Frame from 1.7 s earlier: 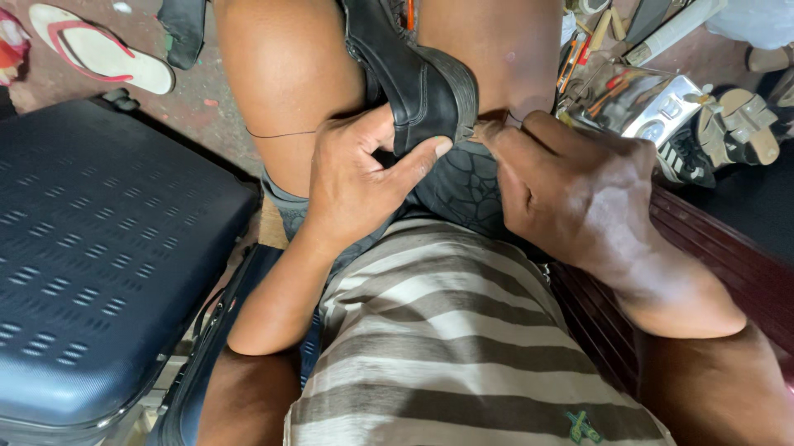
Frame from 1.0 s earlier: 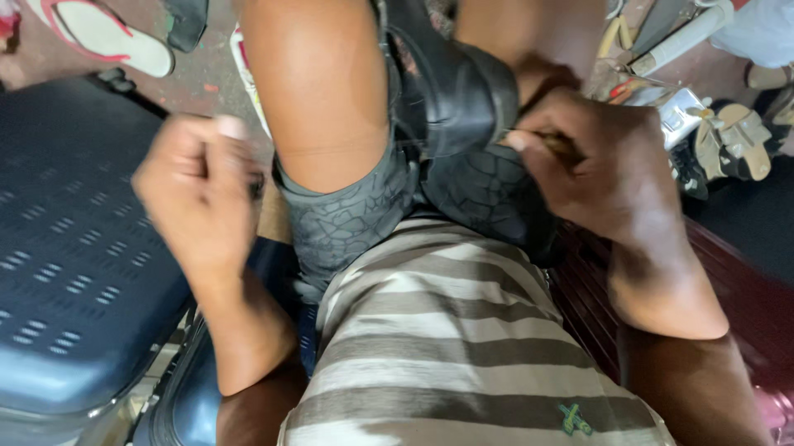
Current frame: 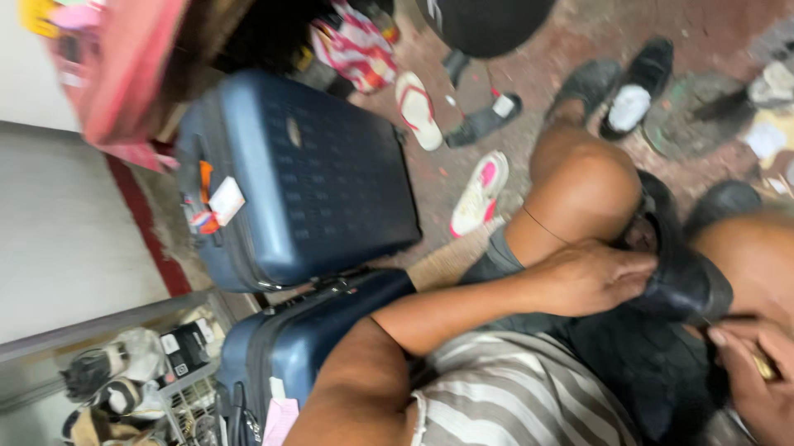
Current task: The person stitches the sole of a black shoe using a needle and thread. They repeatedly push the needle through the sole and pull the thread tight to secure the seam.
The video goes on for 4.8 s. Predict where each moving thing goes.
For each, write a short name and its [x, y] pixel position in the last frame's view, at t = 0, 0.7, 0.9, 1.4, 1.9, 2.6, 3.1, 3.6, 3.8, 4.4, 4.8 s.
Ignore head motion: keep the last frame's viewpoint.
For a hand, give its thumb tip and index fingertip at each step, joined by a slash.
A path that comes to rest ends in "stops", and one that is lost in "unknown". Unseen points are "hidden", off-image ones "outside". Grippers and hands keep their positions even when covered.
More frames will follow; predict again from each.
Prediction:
black leather shoe: [670, 260] [663, 266] [656, 267] [668, 229] [700, 213] [699, 210] [699, 210] [699, 210] [699, 210] [657, 226] [671, 230]
stitching awl needle: [759, 364] [715, 348] [718, 346] [724, 339] [708, 331] [722, 355] [721, 293] [650, 328] [718, 343] [670, 308] [695, 309]
black thread: [546, 227] [549, 234] [579, 248] [687, 301] [704, 291] [669, 314] [681, 278] [691, 274] [711, 266] [506, 214] [554, 197]
left hand: [639, 289]/[648, 276] [630, 308]/[627, 298] [607, 298]/[607, 293] [608, 259]/[626, 252] [657, 313]/[670, 291] [617, 296]/[662, 248] [632, 329]/[676, 242] [648, 326]/[694, 239] [612, 268]/[638, 230] [474, 169]/[436, 183] [608, 257]/[623, 241]
right hand: [716, 336]/[714, 341] [704, 348]/[713, 356] [680, 342]/[702, 358] [689, 319]/[739, 350] [673, 318]/[721, 351] [668, 343]/[679, 341] [717, 316]/[720, 310] [683, 334]/[689, 315] [698, 332]/[713, 298] [615, 282]/[658, 260] [632, 285]/[684, 265]

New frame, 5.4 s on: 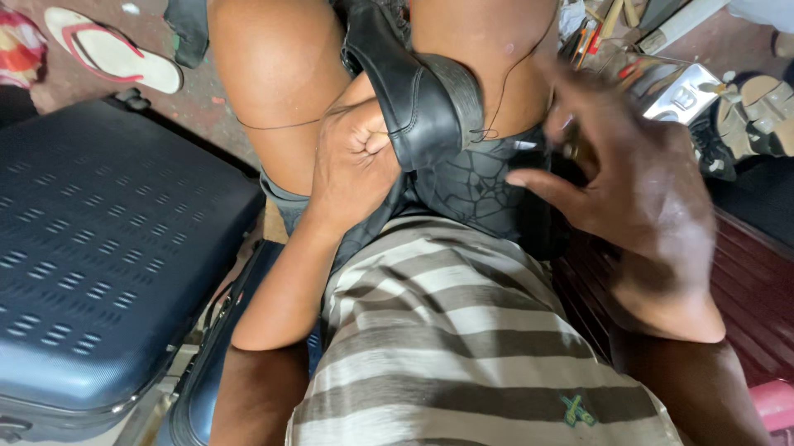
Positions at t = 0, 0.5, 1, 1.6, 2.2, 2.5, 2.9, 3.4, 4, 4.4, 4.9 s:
black leather shoe: [416, 87] [418, 98] [435, 103] [425, 85] [428, 67] [421, 70] [419, 71] [411, 86] [410, 92] [414, 91] [437, 85]
stitching awl needle: [556, 146] [550, 144] [514, 162] [641, 131] [547, 158] [520, 150] [494, 133] [479, 137] [522, 142] [541, 130] [549, 131]
black thread: [288, 125] [295, 124] [307, 116] [296, 118] [293, 120] [290, 121] [292, 122] [295, 131] [340, 137] [254, 145] [310, 133]
left hand: [420, 130]/[395, 133] [421, 139]/[425, 113] [433, 153]/[428, 140] [435, 151]/[437, 127] [441, 132]/[443, 115] [438, 135]/[437, 118] [445, 145]/[435, 123] [448, 155]/[437, 137] [307, 154]/[307, 162] [348, 178]/[325, 136] [322, 148]/[294, 136]
right hand: [498, 181]/[530, 57] [507, 153]/[522, 148] [467, 153]/[492, 154] [676, 68]/[648, 93] [524, 146]/[514, 129] [513, 145]/[499, 124] [518, 147]/[503, 126] [500, 143]/[500, 145] [480, 136]/[497, 135] [501, 135]/[511, 132] [545, 122]/[556, 124]

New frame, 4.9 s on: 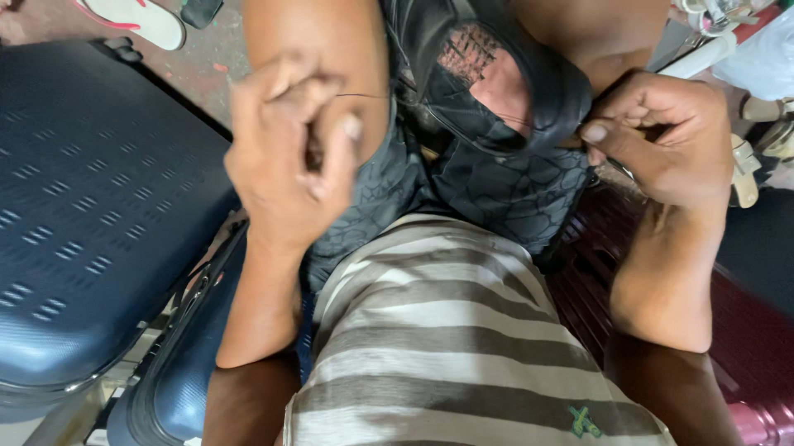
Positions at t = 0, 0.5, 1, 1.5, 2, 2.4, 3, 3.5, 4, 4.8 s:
black leather shoe: [490, 72] [515, 73] [493, 70] [475, 67] [484, 69] [477, 71] [473, 50] [513, 41] stops
stitching awl needle: [593, 139] [618, 143] [602, 131] [546, 136] [563, 132] [617, 128] [613, 143] [588, 171] [564, 97] [608, 170]
black thread: [360, 95] [374, 101] [286, 104] [321, 106] [340, 93] [568, 116] [571, 119] [515, 164] [600, 93] [569, 108]
left hand: [369, 115]/[343, 95] [339, 102]/[320, 89] [364, 152]/[349, 141] [449, 125]/[478, 96] [463, 130]/[478, 120] [457, 117]/[463, 113] [530, 169]/[538, 137] [489, 140]/[504, 104] [519, 188]/[531, 84] [452, 138]/[452, 87]
right hand: [590, 129]/[602, 132] [619, 127]/[628, 130] [588, 121]/[601, 129] [540, 135]/[553, 132] [568, 135]/[574, 138] [554, 139]/[629, 140] [575, 148]/[641, 163] [528, 178]/[543, 157] [510, 149]/[522, 145] [565, 170]/[567, 106]

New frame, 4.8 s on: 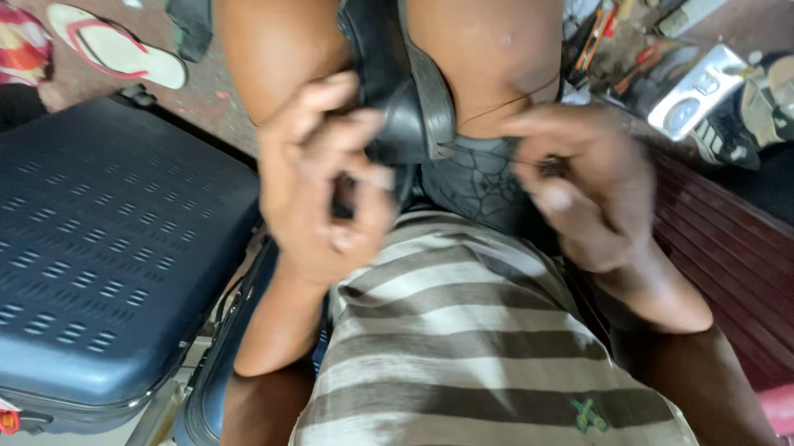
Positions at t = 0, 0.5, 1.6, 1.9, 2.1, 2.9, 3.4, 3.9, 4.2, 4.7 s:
black leather shoe: [397, 77] [390, 81] [402, 68] [403, 68] [404, 79] [441, 79] [402, 70] [408, 82] [398, 81] [397, 84]
stitching awl needle: [548, 165] [486, 147] [560, 151] [517, 134] [566, 128] hidden hidden [550, 168] [532, 162] [482, 140]
black thread: [496, 109] [318, 151] [272, 120] [277, 118] [278, 116] [331, 104] [305, 121] [268, 144] [263, 143] [273, 144]
left hand: [391, 154]/[373, 108] [254, 145]/[213, 194] [412, 123]/[403, 123] [407, 127]/[404, 114] [408, 134]/[412, 116] [450, 134]/[458, 110] [419, 141]/[415, 124] [421, 128]/[418, 110] [412, 120]/[406, 105] [415, 122]/[401, 107]
right hand: [507, 169]/[497, 106] [423, 152]/[434, 110] [499, 185]/[520, 70] [473, 151]/[493, 114] [505, 136]/[523, 142] [543, 107]/[556, 125] [631, 96]/[618, 110] [525, 151]/[508, 135] [505, 149]/[487, 129] [512, 151]/[485, 130]

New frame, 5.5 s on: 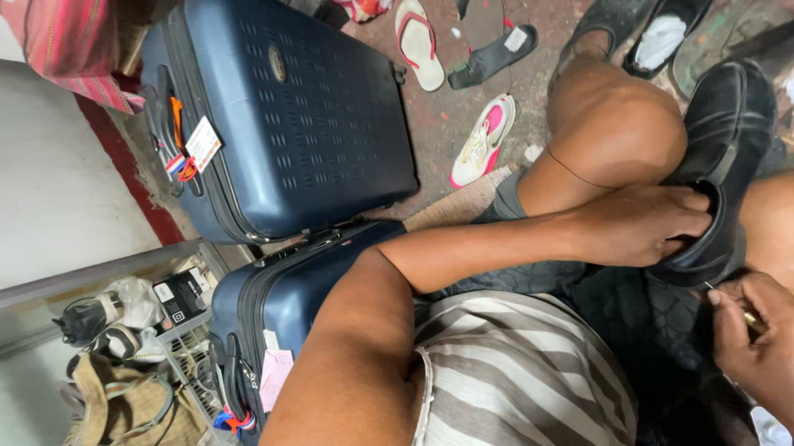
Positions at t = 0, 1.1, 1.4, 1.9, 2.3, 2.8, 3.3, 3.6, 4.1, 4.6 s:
black leather shoe: [720, 173] [696, 205] [686, 206] [690, 200] [688, 199] [662, 158] [690, 149] [680, 144] stops
stitching awl needle: [744, 315] [729, 310] [732, 308] [745, 328] [698, 312] [709, 290] [721, 267] [711, 277] [694, 295] hidden
black thread: [573, 173] [549, 188] [550, 181] [560, 182] [558, 183] [527, 148] [687, 239] [694, 250] [646, 258] [677, 224]
left hand: [675, 249]/[685, 236] [608, 237]/[608, 249] [653, 233]/[665, 241] [658, 268]/[695, 268] [632, 265]/[635, 255] [617, 219]/[625, 221] [647, 241]/[664, 214] [650, 245]/[669, 239] [608, 226]/[657, 198] [601, 256]/[663, 174]
right hand: [723, 306]/[725, 320] [741, 316]/[730, 311] [732, 310]/[718, 303] [724, 317]/[716, 306] [700, 316]/[713, 308] [649, 260]/[700, 296] [682, 266]/[727, 306] [653, 267]/[696, 274] [666, 284]/[669, 277] [696, 250]/[712, 236]

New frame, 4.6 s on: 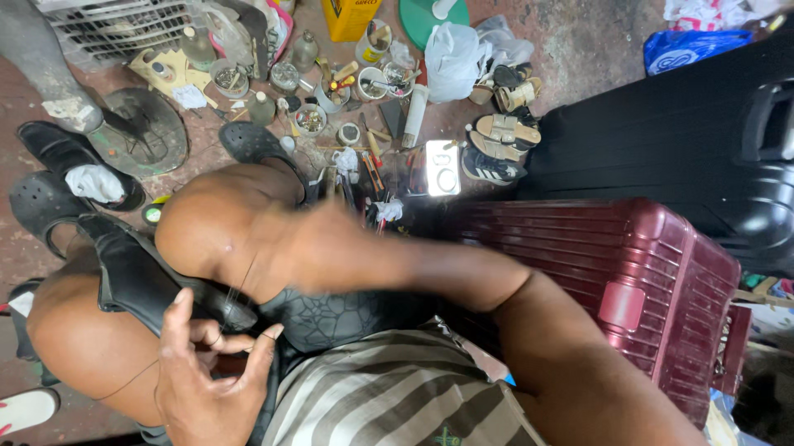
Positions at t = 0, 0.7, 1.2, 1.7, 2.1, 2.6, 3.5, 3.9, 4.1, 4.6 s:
black leather shoe: [151, 279] [151, 279] [177, 287] [180, 294] [184, 292] [183, 292] [181, 300] [172, 297] stops
stitching awl needle: hidden hidden [275, 283] [283, 271] [318, 261] [300, 264] [240, 283] [253, 283] [259, 282] [274, 282]
black thread: [246, 275] [245, 264] [180, 354] [97, 407] [108, 398] [108, 392] [109, 400] [227, 252] [114, 389] [257, 247]
left hand: [271, 335]/[179, 297] [222, 353]/[169, 327] [147, 392]/outside [213, 333]/[201, 324] [213, 314]/[208, 323] [215, 320]/[181, 358] [222, 320]/[220, 314] [222, 319]/[214, 309] [232, 315]/[220, 314] [238, 319]/[218, 314]
right hand: [278, 259]/[266, 246] [276, 299]/[245, 291] [245, 318]/[228, 288] [257, 307]/[236, 272] [296, 300]/[255, 233] [271, 302]/[277, 273] [235, 285]/[265, 283] [292, 227]/[306, 236] [312, 232]/[318, 236] [281, 278]/[265, 275]

